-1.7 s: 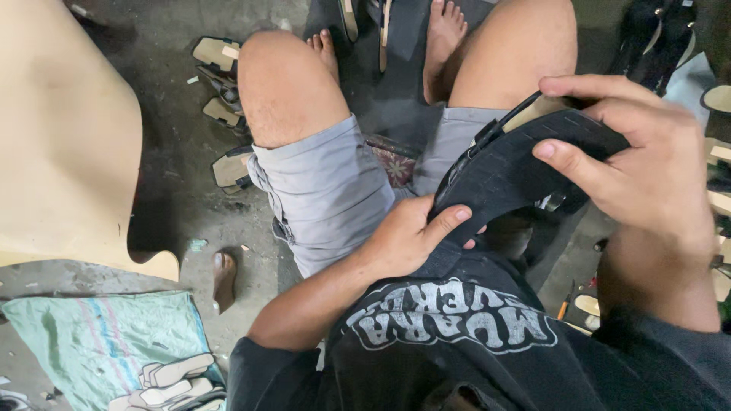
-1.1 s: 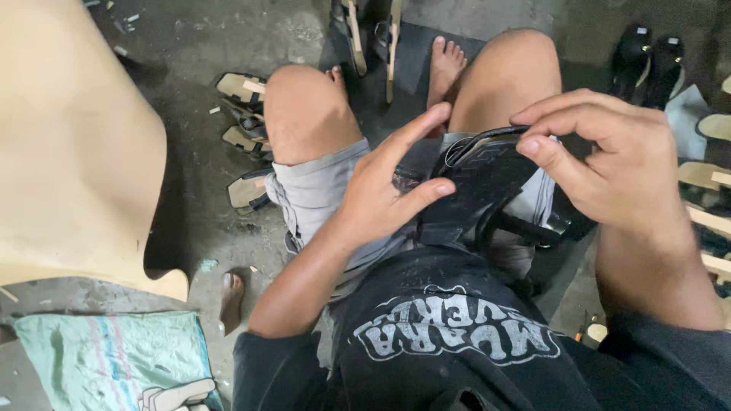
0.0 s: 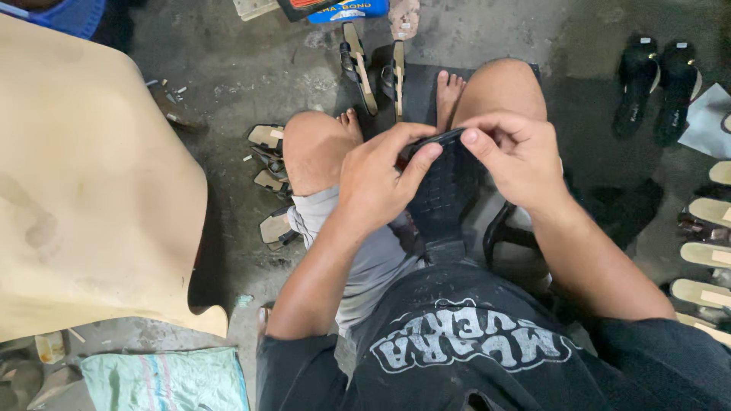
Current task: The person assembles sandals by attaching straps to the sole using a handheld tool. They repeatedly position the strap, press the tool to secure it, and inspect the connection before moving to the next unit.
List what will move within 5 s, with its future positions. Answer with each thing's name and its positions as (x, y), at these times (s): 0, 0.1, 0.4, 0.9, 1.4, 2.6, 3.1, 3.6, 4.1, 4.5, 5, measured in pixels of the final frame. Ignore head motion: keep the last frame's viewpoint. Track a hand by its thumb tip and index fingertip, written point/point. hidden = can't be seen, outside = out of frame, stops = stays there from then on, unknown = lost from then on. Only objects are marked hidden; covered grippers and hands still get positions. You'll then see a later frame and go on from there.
black sandal with woven straps: (443, 188) (441, 191) (442, 172) (442, 159) (456, 158) (481, 158) (515, 178) (455, 169) (440, 167) (446, 164) (451, 165)
left hand: (428, 150)/(422, 142) (432, 148)/(426, 143) (352, 129)/(340, 86) (476, 177)/(476, 146) (486, 169)/(488, 148) (488, 173)/(482, 154) (499, 240)/(491, 191) (424, 216)/(399, 180) (436, 188)/(411, 165) (409, 202)/(420, 177) (437, 201)/(412, 182)
right hand: (470, 140)/(468, 133) (466, 136)/(466, 133) (495, 185)/(498, 145) (490, 174)/(498, 152) (495, 168)/(504, 143) (542, 157)/(537, 137) (512, 246)/(528, 196) (451, 194)/(445, 155) (440, 181)/(436, 164) (451, 193)/(447, 178) (454, 182)/(449, 170)

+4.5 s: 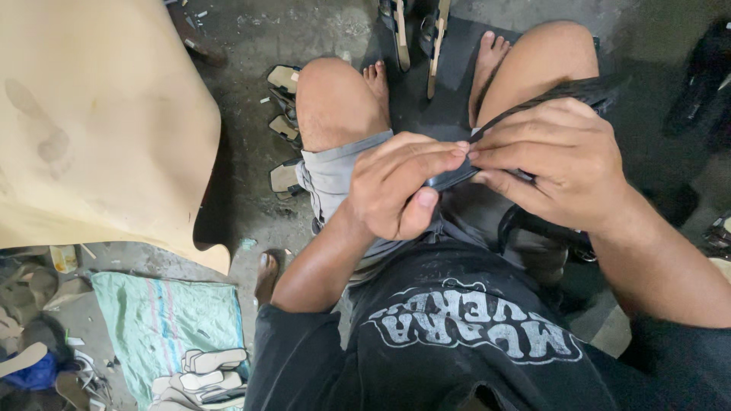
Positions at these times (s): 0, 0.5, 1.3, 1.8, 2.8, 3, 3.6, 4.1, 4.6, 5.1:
black sandal with woven straps: (485, 143) (489, 143) (508, 63) (450, 107) (437, 136) (428, 194) (431, 195) (432, 193) (429, 194) (438, 196)
black cobbler's hammer: (531, 225) (531, 225) (531, 225) (531, 225) (520, 210) (518, 206) (554, 235) (515, 240) (512, 233) (520, 221)
left hand: (437, 181)/(453, 154) (466, 183)/(444, 159) (418, 143)/(412, 111) (451, 131)/(430, 95) (432, 154)/(376, 78) (437, 196)/(393, 93) (432, 252)/(420, 126) (442, 250)/(422, 124) (437, 232)/(428, 138) (442, 225)/(438, 144)
right hand: (483, 176)/(482, 159) (488, 164)/(484, 149) (486, 194)/(495, 155) (473, 135)/(465, 107) (460, 196)/(474, 157) (496, 239)/(475, 192) (510, 236)/(509, 214) (475, 251)/(470, 240) (468, 238)/(468, 229) (472, 231)/(472, 220)

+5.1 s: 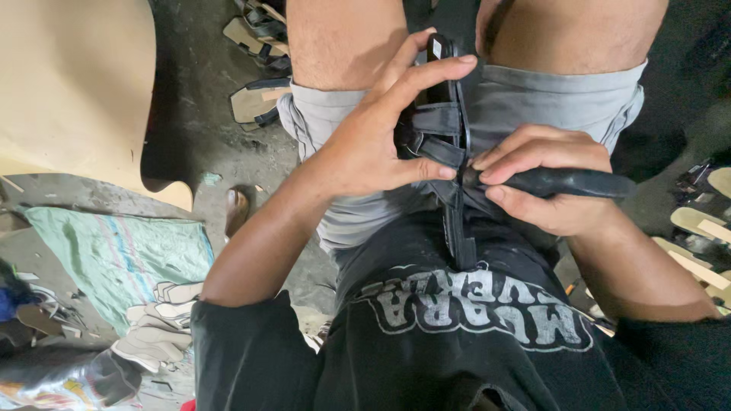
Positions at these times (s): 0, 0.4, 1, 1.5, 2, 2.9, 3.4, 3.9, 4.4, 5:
black sandal with woven straps: (448, 146) (447, 145) (462, 158) (471, 156) (494, 137) (512, 167) (494, 164) (455, 187) (452, 194) (449, 176)
black cobbler's hammer: (548, 182) (562, 180) (584, 185) (599, 191) (610, 198) (658, 194) (614, 218) (544, 219) (538, 241) (531, 231)
left hand: (448, 182)/(455, 76) (448, 178)/(438, 35) (465, 194)/(466, 64) (476, 180)/(476, 64) (500, 194)/(514, 78) (521, 184)/(543, 130) (497, 220)/(540, 109) (455, 227)/(482, 181) (457, 241)/(479, 181) (448, 246)/(463, 165)
right hand: (485, 191)/(487, 177) (504, 186)/(506, 172) (518, 203)/(518, 186) (524, 197)/(525, 181) (537, 201)/(539, 186) (569, 204)/(574, 186) (540, 229)/(543, 213) (487, 229)/(490, 221) (490, 246)/(490, 235) (488, 249)/(483, 237)

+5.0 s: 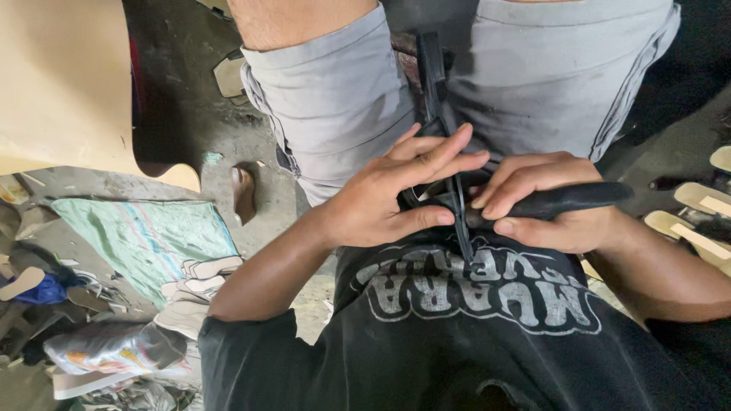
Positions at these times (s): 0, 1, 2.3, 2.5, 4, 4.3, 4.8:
black sandal with woven straps: hidden hidden (512, 98) (519, 99) hidden (637, 118) hidden
black cobbler's hammer: (548, 202) (566, 208) (585, 196) (577, 205) (592, 167) (600, 178) (602, 184)
left hand: (450, 227)/(460, 134) (461, 212)/(475, 88) (445, 181)/(450, 67) (447, 185)/(460, 84) (467, 170)/(465, 53) (467, 156)/(475, 26) (539, 147)/(675, 195)
right hand: (499, 226)/(492, 213) (511, 219)/(516, 202) (521, 220)/(522, 206) (515, 224)/(515, 209) (514, 184)/(516, 170) (540, 181)/(526, 159) (589, 163)/(576, 93)

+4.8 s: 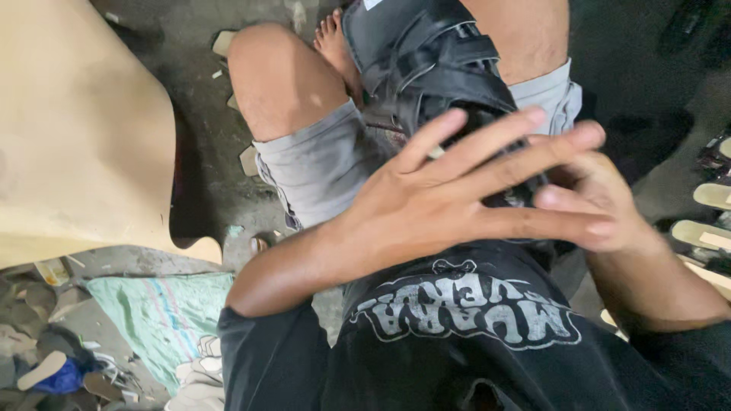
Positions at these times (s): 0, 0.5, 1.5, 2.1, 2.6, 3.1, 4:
black sandal with woven straps: (451, 91) (414, 133) (424, 82) (681, 24) outside stops
left hand: (481, 183)/(573, 211) (374, 123)/(397, 77) outside (236, 76)/(219, 60) (245, 42)/(225, 26) outside outside
right hand: (535, 194)/(518, 141) (451, 194)/(440, 154) (482, 199)/(469, 169) (640, 67)/(638, 61) (612, 50)/(621, 46) outside outside

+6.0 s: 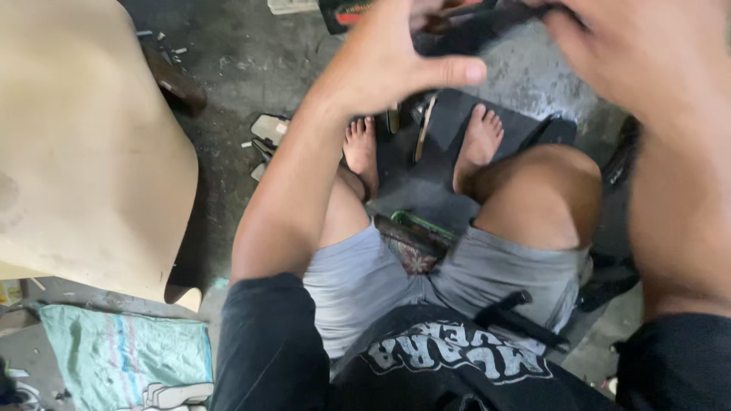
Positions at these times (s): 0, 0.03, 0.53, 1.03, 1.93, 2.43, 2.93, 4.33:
black rubber outsole: (485, 25) (518, 43) (518, 250) (524, 268) (524, 268) (524, 268) (524, 268) (553, 292)
black-strapped sandal upper with tan underside: (423, 123) (423, 123) (428, 99) (478, 96) hidden hidden outside (426, 312)
left hand: (459, 54)/outside (453, 57)/(439, 7) (433, 154)/(429, 132) (424, 122)/(439, 111) (445, 80)/(417, 7) (451, 77)/(418, 5) (431, 28)/outside (408, 271)/(410, 228)

